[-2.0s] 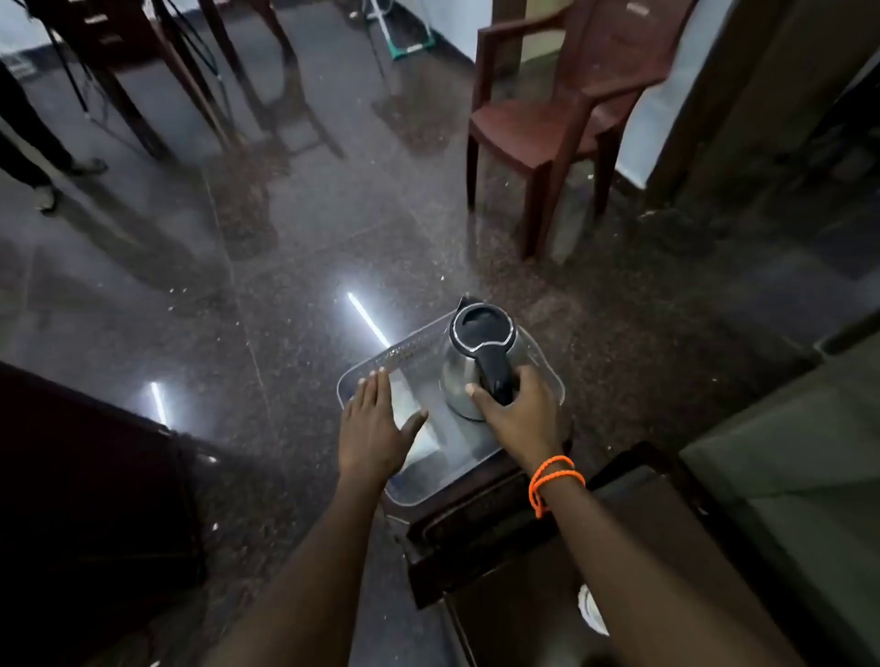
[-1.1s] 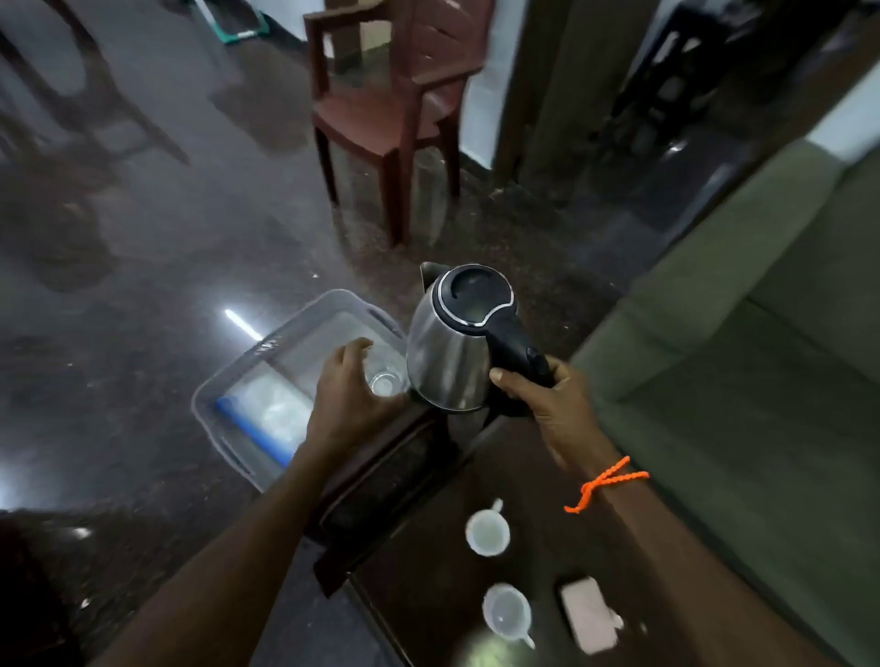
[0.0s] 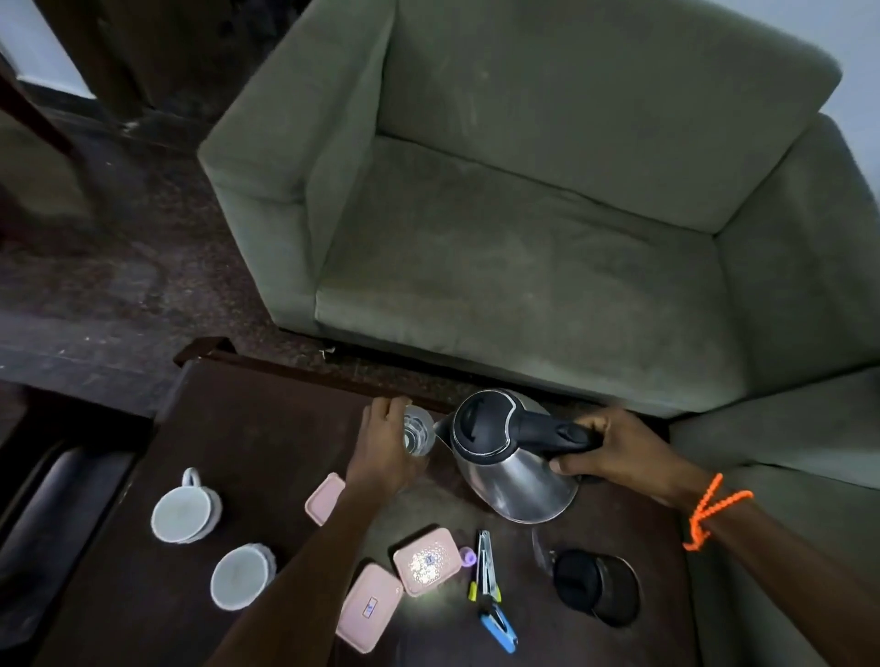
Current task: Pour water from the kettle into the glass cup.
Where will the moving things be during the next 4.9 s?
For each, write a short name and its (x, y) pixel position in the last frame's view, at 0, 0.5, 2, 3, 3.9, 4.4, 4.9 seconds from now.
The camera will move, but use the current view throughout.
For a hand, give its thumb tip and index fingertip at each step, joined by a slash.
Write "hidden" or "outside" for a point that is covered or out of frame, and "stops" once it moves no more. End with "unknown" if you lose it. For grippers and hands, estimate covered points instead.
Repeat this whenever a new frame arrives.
steel electric kettle: (512, 455) (510, 455) (521, 453) (546, 452) (516, 463) (500, 440) (201, 361)
left hand: (429, 462)/(408, 408) (380, 488)/(352, 406) (311, 505)/(297, 469) (313, 519)/(296, 501) (297, 521)/(285, 499) (301, 508)/(289, 487) (106, 441)/(117, 436)
right hand: (551, 467)/(561, 456) (531, 454)/(546, 448) (521, 439)/(550, 433) (544, 440)/(576, 432) (535, 464)/(563, 464) (579, 469)/(589, 464) (264, 387)/(281, 377)

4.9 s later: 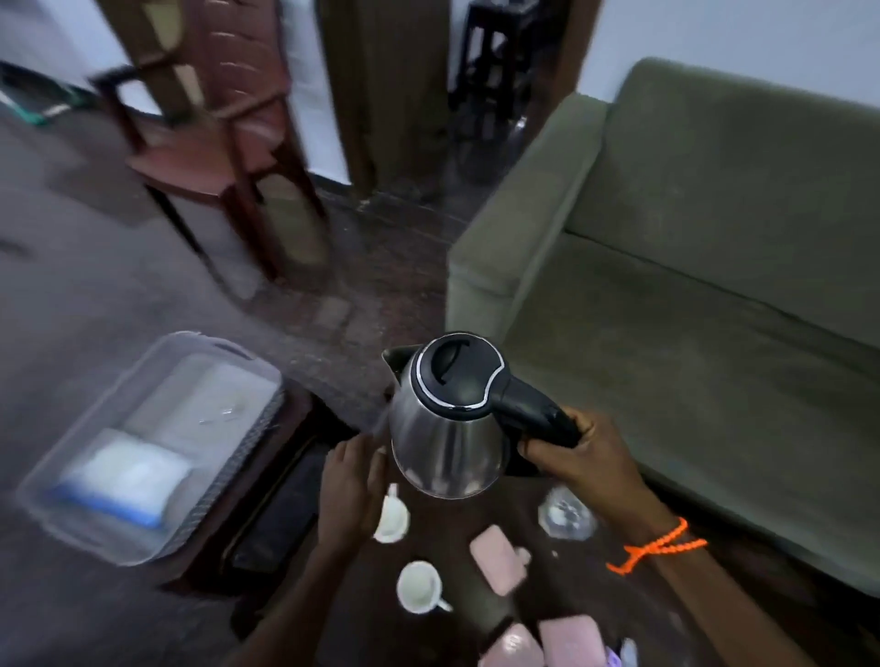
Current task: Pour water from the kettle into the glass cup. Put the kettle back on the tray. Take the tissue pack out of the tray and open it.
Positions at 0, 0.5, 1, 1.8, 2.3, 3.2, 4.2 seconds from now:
steel electric kettle: (452, 414) (182, 352) (201, 377) (204, 394) stops
clear zip bag with blue seal: (121, 479) (121, 479) (121, 479) (148, 461) (218, 469) (575, 430) (628, 508)
stack of white tissues: (128, 472) (128, 472) (128, 472) (160, 456) (221, 477) (569, 421) (642, 530)
left hand: (382, 452)/(380, 448) (106, 412)/(129, 414) (131, 415)/(144, 406) (108, 469)/(99, 468) (141, 444)/(147, 450) (576, 449)/(565, 453) (654, 501)/(645, 527)
right hand: (522, 452)/(527, 447) (183, 363)/(199, 366) (192, 385)/(217, 387) (121, 476)/(115, 463) (195, 443)/(187, 431) (583, 446)/(602, 414) (641, 534)/(670, 475)

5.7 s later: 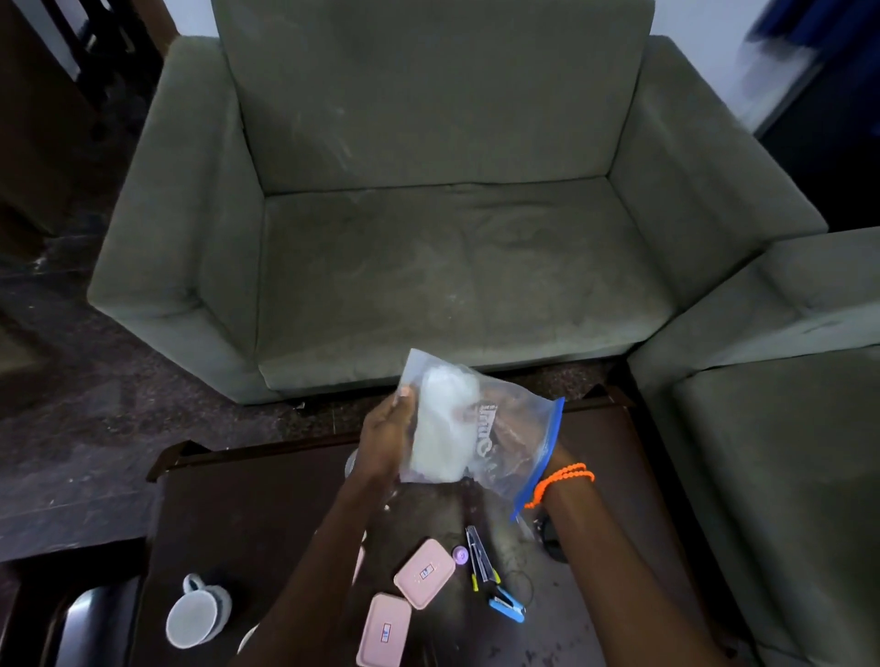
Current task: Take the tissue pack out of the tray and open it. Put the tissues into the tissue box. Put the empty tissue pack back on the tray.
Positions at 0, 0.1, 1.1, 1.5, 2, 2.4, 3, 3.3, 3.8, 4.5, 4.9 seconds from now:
clear zip bag with blue seal: (474, 429) (472, 427) (462, 448) (477, 471) (456, 458) (338, 467) (33, 627) outside outside outside outside
stack of white tissues: (443, 424) (453, 420) (609, 540) (581, 541) (588, 543) stops
left hand: (410, 391)/(432, 393) (401, 388)/(421, 387) (425, 458)/(439, 449) (439, 473)/(450, 463) (431, 475)/(429, 456) (236, 475)/(289, 467) outside outside outside outside outside
right hand: (483, 410)/(469, 413) (479, 415)/(475, 423) (617, 551)/(628, 551) (601, 548)/(608, 544) (497, 471)/(509, 467) (387, 437)/(383, 424) (55, 642)/(24, 539) outside outside outside outside

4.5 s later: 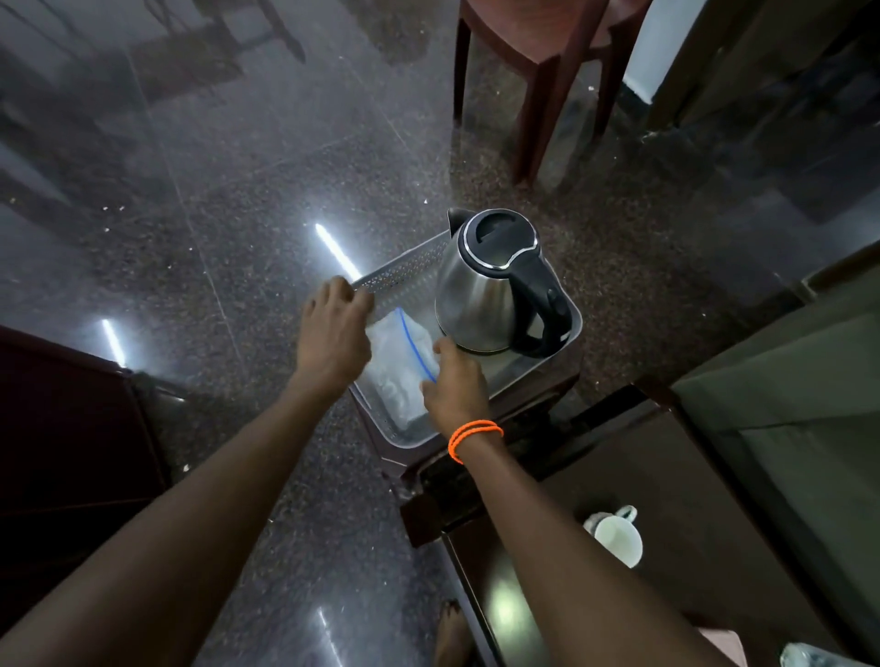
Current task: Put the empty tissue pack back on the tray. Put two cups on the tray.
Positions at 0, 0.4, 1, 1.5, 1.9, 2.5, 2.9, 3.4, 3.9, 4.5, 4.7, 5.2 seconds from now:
white cup with handle: (616, 539) (616, 539) (616, 539) (616, 539) (622, 534) (596, 533) (588, 504) (474, 364) (409, 287) (420, 285) (419, 284) (412, 289)
white cup with handle: (625, 634) (625, 634) (625, 634) (625, 634) (613, 632) (624, 618) (639, 580) (536, 407) (471, 361) (475, 364) stops
left hand: (358, 337)/(365, 313) (414, 416)/(396, 348) (518, 446)/(497, 402) (674, 652)/(663, 619) (679, 594)/(625, 534) (627, 562)/(607, 517) (625, 557)/(590, 502) (510, 408)/(478, 364) (421, 314)/(415, 268) (435, 312)/(417, 274) (434, 313)/(415, 275) (551, 482)/(533, 454)
right hand: (429, 385)/(436, 358) (439, 367)/(429, 358) (535, 480)/(537, 459) outside outside/(642, 625) (610, 636)/(651, 621) (622, 588)/(667, 596) (507, 404)/(573, 414) (449, 353)/(503, 361) (450, 353)/(503, 362) (453, 359)/(505, 364) (589, 526)/(623, 532)

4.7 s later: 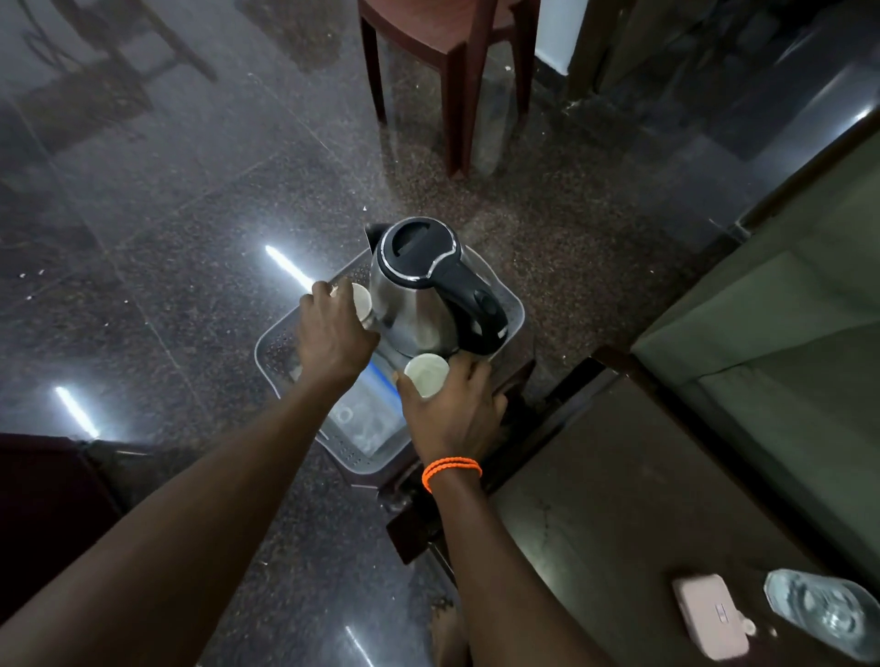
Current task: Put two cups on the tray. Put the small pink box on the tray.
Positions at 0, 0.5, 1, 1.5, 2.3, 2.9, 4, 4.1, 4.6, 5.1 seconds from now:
small pink box: outside outside outside outside (380, 413) (343, 383) (356, 399) (356, 400) (340, 399) (340, 399)
small pink box: outside outside outside outside (419, 457) (351, 420) (371, 434) (370, 434) (384, 432) (384, 432)
left hand: (374, 331)/(348, 295) (514, 480)/(493, 455) outside outside (386, 478)/(397, 385) (329, 430)/(359, 360) (338, 441)/(374, 374) (336, 442)/(372, 373) (459, 483)/(474, 439) outside/(707, 586)
right hand: (399, 375)/(453, 369) (559, 515)/(593, 512) outside outside (390, 439)/(450, 421) (342, 393)/(384, 381) (394, 421)/(390, 401) (389, 433)/(390, 407) (506, 458)/(508, 455) (737, 653)/(725, 576)

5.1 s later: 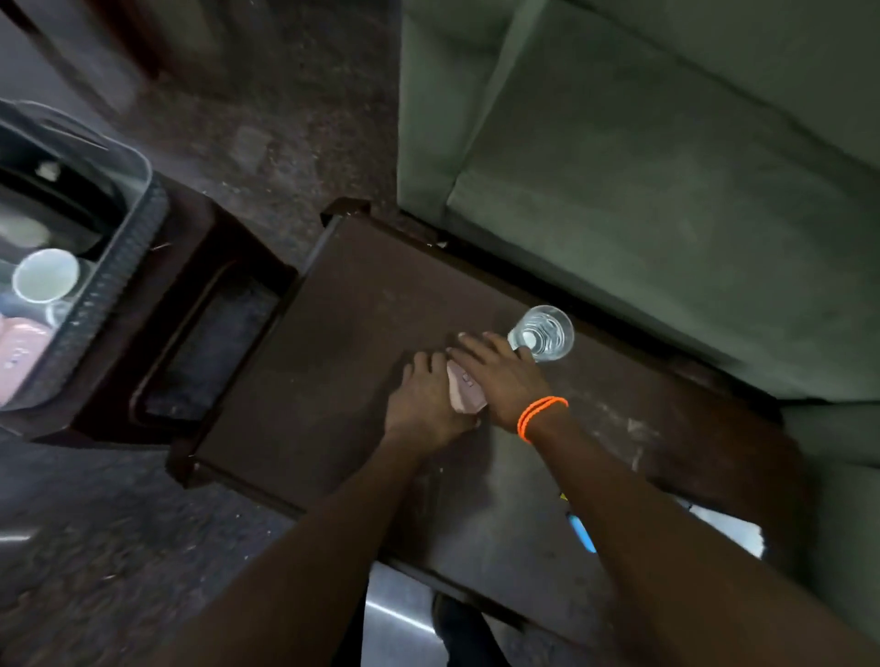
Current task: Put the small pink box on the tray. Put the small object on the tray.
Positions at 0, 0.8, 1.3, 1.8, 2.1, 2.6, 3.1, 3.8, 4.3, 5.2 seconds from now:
small pink box: (465, 388) (15, 283) outside outside outside outside outside stops
small cream round object: (489, 380) (489, 380) (489, 380) (489, 380) (489, 380) (489, 380) (489, 380) (489, 380) (499, 387) outside
small purple round object: (568, 460) (568, 460) (568, 460) (568, 460) (568, 460) (568, 460) (568, 460) (568, 460) (556, 430) outside
left hand: (480, 421)/(447, 362) (34, 345)/outside outside outside outside outside outside (501, 399)/(495, 376) (504, 397)/(501, 386) outside
right hand: (476, 400)/(455, 346) outside/(1, 240) outside outside outside outside (22, 328)/(32, 291) (576, 468)/(578, 447) (565, 443)/(560, 429) outside

